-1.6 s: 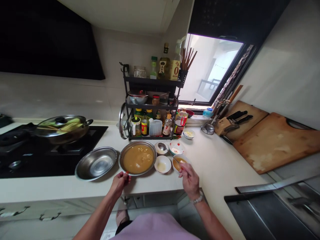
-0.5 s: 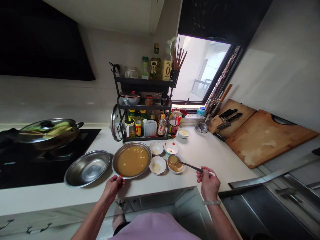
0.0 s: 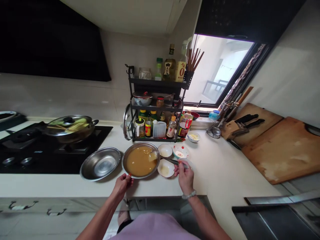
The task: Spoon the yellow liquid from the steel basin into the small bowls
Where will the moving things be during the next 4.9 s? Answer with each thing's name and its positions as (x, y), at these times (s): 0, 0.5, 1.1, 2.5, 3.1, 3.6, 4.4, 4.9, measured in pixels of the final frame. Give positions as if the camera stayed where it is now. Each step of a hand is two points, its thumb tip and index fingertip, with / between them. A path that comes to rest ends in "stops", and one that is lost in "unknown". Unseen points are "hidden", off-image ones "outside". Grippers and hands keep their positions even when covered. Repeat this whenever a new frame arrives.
steel ladle: (166, 159) (192, 168) (200, 178) (166, 159) (197, 178) (201, 175) (164, 159) (197, 172)
right hand: (180, 162)/(177, 161) (204, 182)/(198, 176) (217, 183)/(213, 183) (178, 172)/(173, 169) (210, 185)/(206, 182) (220, 180)/(217, 181) (174, 165)/(170, 162) (210, 182)/(206, 178)

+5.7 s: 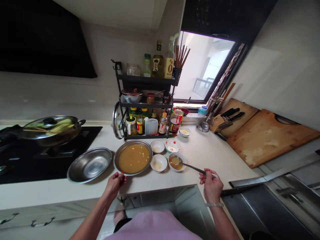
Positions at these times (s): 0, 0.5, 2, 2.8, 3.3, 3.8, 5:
steel ladle: (190, 166) (167, 154) (190, 167) (156, 156) (187, 166) (192, 168) (173, 153)
right hand: (206, 168)/(205, 170) (181, 153)/(179, 155) (206, 168)/(205, 169) (165, 165)/(161, 162) (198, 173)/(195, 170) (207, 171)/(205, 171) (185, 165)/(181, 161)

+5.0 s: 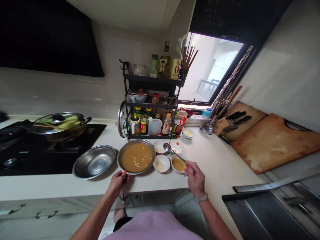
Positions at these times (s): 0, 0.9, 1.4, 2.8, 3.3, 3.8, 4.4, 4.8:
steel ladle: (177, 155) (194, 170) (184, 159) (194, 171) (186, 161) (160, 155) (190, 169) (193, 169)
right hand: (189, 167)/(185, 163) (210, 173)/(208, 174) (202, 161)/(200, 162) (209, 174)/(208, 175) (202, 163)/(201, 164) (171, 164)/(167, 161) (201, 176)/(198, 174) (209, 173)/(208, 174)

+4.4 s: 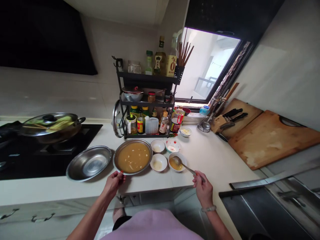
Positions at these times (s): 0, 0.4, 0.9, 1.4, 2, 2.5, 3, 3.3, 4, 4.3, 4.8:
steel ladle: (187, 167) (190, 168) (181, 158) (157, 154) (189, 168) (191, 168) (176, 157) (158, 155) (188, 167) (188, 170) (187, 163)
right hand: (197, 174)/(195, 172) (205, 171)/(204, 172) (198, 159)/(196, 160) (168, 163)/(163, 161) (198, 175)/(196, 173) (207, 171)/(205, 171) (192, 158)/(190, 159) (168, 160)/(164, 158) (198, 176)/(195, 173) (203, 171)/(201, 172) (203, 164)/(201, 166)

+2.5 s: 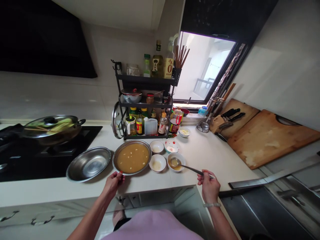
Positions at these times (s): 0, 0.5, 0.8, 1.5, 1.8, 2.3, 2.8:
steel ladle: (189, 168) (174, 157) (156, 155) (186, 167) (186, 170) (185, 162) (154, 155)
right hand: (204, 170)/(203, 171) (190, 157)/(188, 159) (166, 160)/(162, 158) (195, 175)/(193, 172) (201, 170)/(199, 172) (200, 163)/(199, 165) (166, 157)/(163, 156)

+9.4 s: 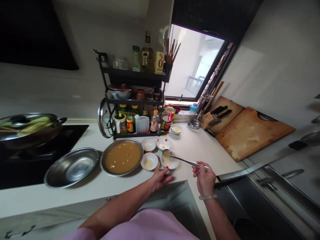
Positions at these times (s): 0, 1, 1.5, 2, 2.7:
steel ladle: (182, 159) (152, 149) (149, 153) (135, 160) (137, 160)
right hand: (199, 161)/(198, 162) (163, 154)/(163, 152) (160, 158)/(162, 158) (145, 167)/(149, 167) (152, 166)/(151, 165)

